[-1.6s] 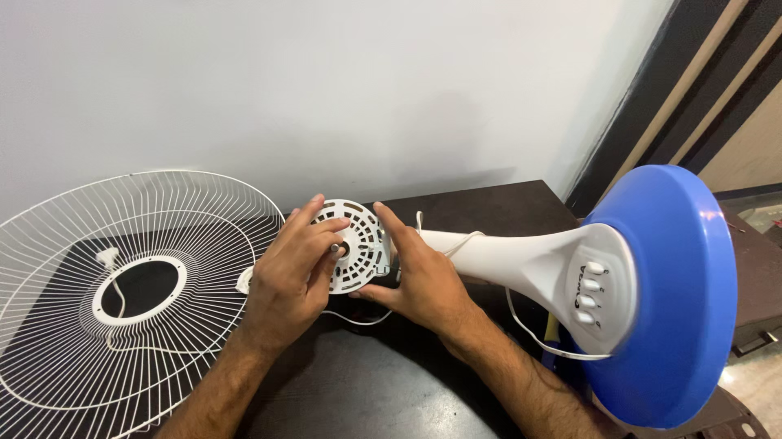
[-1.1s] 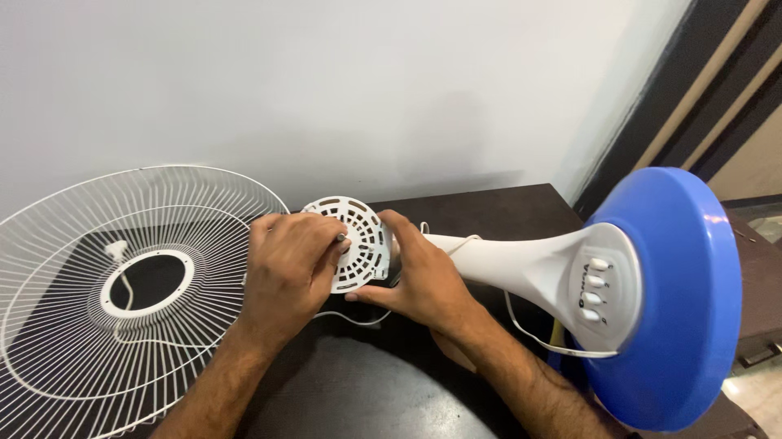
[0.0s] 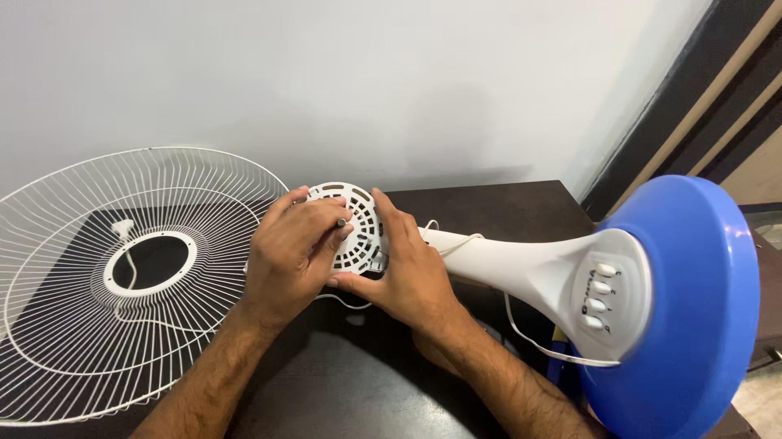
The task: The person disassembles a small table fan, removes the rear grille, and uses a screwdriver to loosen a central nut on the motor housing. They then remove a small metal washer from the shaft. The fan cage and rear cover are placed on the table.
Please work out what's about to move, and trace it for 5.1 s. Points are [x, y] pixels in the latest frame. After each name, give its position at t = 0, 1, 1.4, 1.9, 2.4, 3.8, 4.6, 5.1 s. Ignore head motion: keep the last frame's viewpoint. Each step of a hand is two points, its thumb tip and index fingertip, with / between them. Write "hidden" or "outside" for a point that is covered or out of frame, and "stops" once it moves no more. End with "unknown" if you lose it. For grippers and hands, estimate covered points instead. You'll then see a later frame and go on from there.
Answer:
white table fan with blue base: [538, 267] [533, 250] [536, 250] [527, 262] [526, 265] [527, 260] [525, 256] [513, 222]
left hand: [347, 228]/[342, 218] [349, 240]/[324, 260] [348, 235]/[332, 260] [343, 230]/[325, 254] [343, 230]/[327, 257] [348, 230]/[330, 258] [354, 233]/[335, 259] [377, 250]/[355, 273]
right hand: [333, 285]/[379, 193] [348, 271]/[378, 191] [345, 276]/[373, 184] [334, 276]/[383, 201] [337, 284]/[377, 192] [337, 281]/[376, 193] [346, 281]/[377, 194] [366, 278]/[376, 189]

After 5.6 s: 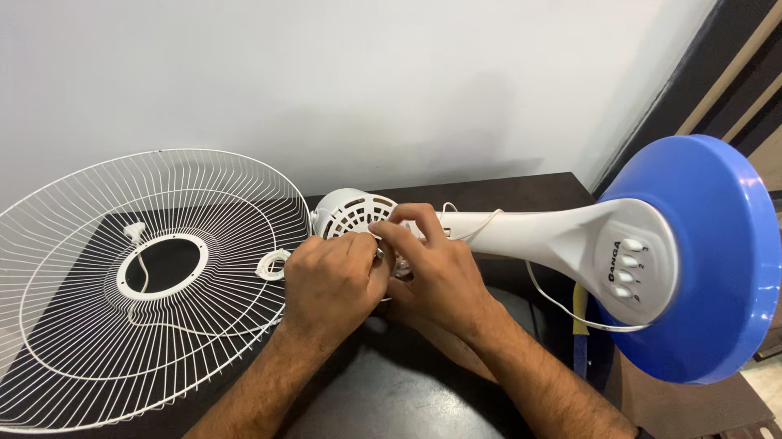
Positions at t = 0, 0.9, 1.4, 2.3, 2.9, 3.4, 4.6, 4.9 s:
white table fan with blue base: [544, 237] [552, 224] [564, 229] [568, 219] [585, 218] [596, 230] [574, 228] [564, 233]
left hand: [383, 250]/[367, 265] [388, 285]/[381, 263] [380, 205]/[355, 179] [403, 204]/[357, 197] [382, 229]/[338, 222] [384, 235]/[357, 230] [383, 259]/[338, 257] [362, 279]/[340, 265]
right hand: [382, 276]/[377, 227] [393, 277]/[396, 255] [379, 299]/[394, 280] [408, 259]/[409, 288] [407, 283]/[415, 321] [400, 296]/[402, 337] [393, 292]/[396, 325] [448, 285]/[439, 300]

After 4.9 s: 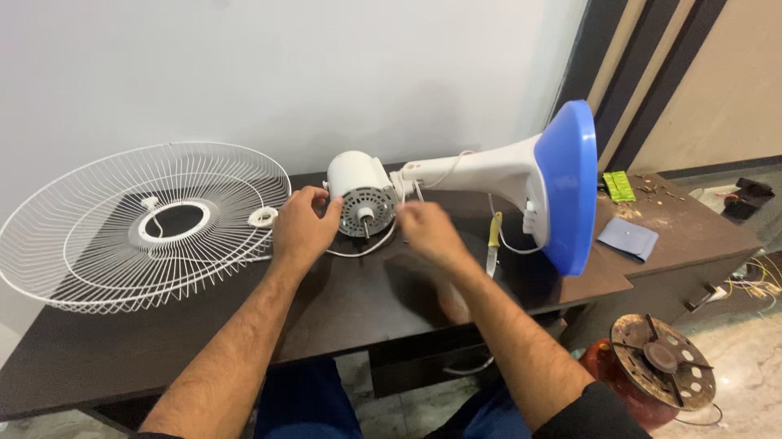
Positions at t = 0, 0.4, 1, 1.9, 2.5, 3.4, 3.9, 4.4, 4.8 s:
white table fan with blue base: [483, 171] [483, 171] [483, 171] [480, 168] [467, 194] [473, 191] [459, 179] [459, 161] [458, 159]
thin blue wire piece: hidden hidden hidden [406, 241] hidden hidden [372, 153] [370, 166] [372, 163]
left hand: [340, 201]/[325, 198] [350, 246]/[340, 233] [363, 272]/[355, 252] [364, 249]/[363, 226] [362, 190]/[350, 193] [366, 190]/[355, 153] [363, 211]/[329, 147] [371, 207]/[325, 132] [371, 212]/[325, 140]
right hand: [400, 208]/[396, 224] [444, 216]/[434, 226] [400, 248]/[409, 252] [409, 246]/[414, 243] [412, 244]/[419, 244] [417, 168]/[418, 173] [353, 154]/[358, 149] stops

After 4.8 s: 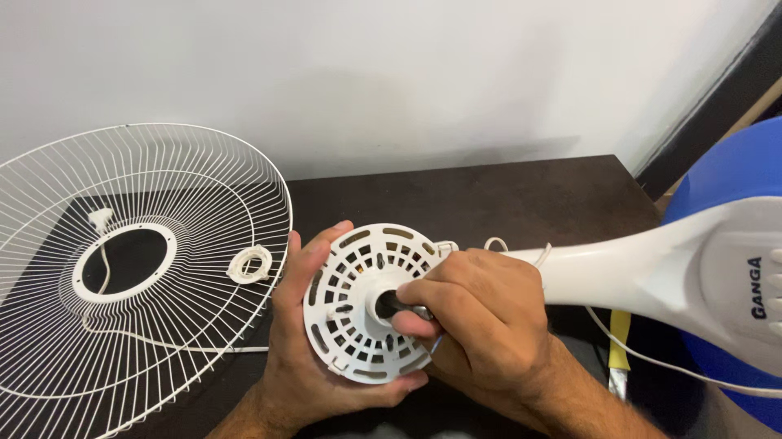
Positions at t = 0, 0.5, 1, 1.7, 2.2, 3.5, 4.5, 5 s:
white table fan with blue base: [605, 273] [593, 271] [580, 272] [582, 261] [580, 261] [588, 254] [578, 261] [581, 263]
left hand: [418, 383]/[322, 255] [419, 381]/[321, 246] [420, 379]/[327, 246] [420, 372]/[322, 252] [425, 364]/[326, 250] [419, 369]/[320, 246] stops
right hand: [379, 317]/[408, 291] [382, 316]/[406, 291] [388, 309]/[407, 287] [376, 318]/[396, 286] [374, 335]/[392, 298] [369, 324]/[395, 289] [372, 315]/[394, 282] [374, 315]/[393, 284]

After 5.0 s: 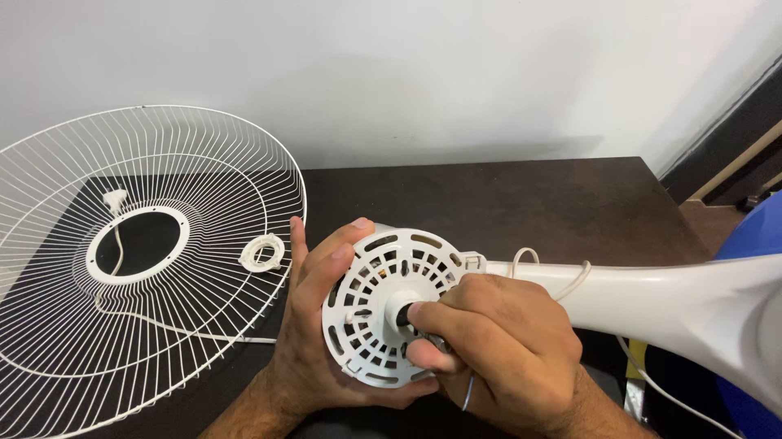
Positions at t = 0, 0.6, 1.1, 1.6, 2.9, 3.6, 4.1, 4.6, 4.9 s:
white table fan with blue base: [623, 301] [623, 309] [617, 314] [622, 314] [614, 314] [615, 313] [623, 308] stops
thin blue wire piece: [468, 393] [468, 381] [475, 386] [485, 378] [486, 369] [486, 366] [481, 356] [473, 364] [475, 351]
left hand: [430, 395]/[351, 258] [433, 398]/[350, 255] [430, 396]/[349, 248] [429, 400]/[351, 248] [432, 395]/[352, 247] [428, 391]/[351, 244] [432, 383]/[352, 246] [427, 381]/[353, 240] [425, 379]/[354, 239]
right hand: [397, 345]/[416, 310] [403, 335]/[421, 304] [403, 334]/[424, 307] [416, 330]/[431, 304] [419, 325]/[433, 302] [416, 321]/[434, 296] [413, 315]/[431, 296] [404, 319]/[426, 298] [407, 314]/[428, 295]

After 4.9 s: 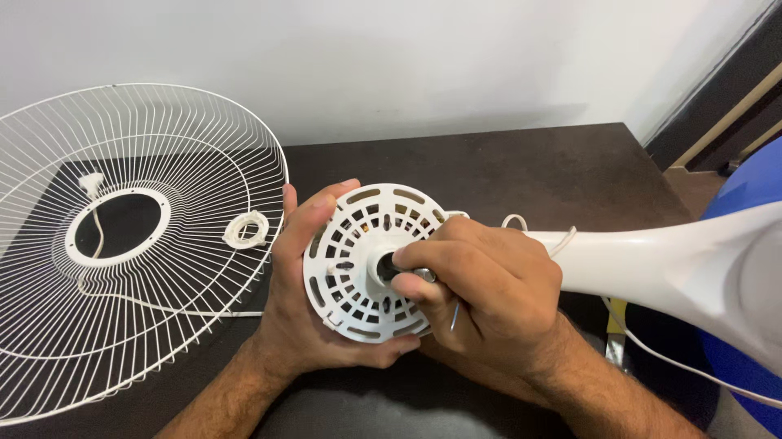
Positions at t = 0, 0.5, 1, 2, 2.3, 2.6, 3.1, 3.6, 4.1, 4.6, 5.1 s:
white table fan with blue base: [604, 263] [604, 269] [607, 271] [612, 278] [614, 277] [612, 278] [619, 281] [616, 284] [629, 286] [627, 296] [634, 297]
thin blue wire piece: [455, 316] [452, 322] [450, 307] [439, 307] [437, 308] [433, 310] [433, 290] [440, 304] [447, 280] [428, 284] [431, 276]
left hand: [411, 351]/[330, 212] [411, 352]/[327, 211] [410, 353]/[329, 211] [407, 355]/[330, 209] [409, 355]/[328, 206] [406, 357]/[330, 206] [405, 358]/[324, 203] [402, 355]/[327, 202] [402, 352]/[312, 177] [411, 338]/[328, 192] [405, 337]/[336, 190]
right hand: [385, 283]/[407, 264] [383, 285]/[405, 266] [390, 278]/[408, 262] [380, 281]/[403, 263] [377, 284]/[402, 268] [377, 286]/[402, 267] [383, 291]/[398, 259] [383, 275]/[401, 266] [388, 259]/[409, 249] [379, 263]/[400, 255] [379, 258]/[398, 254]

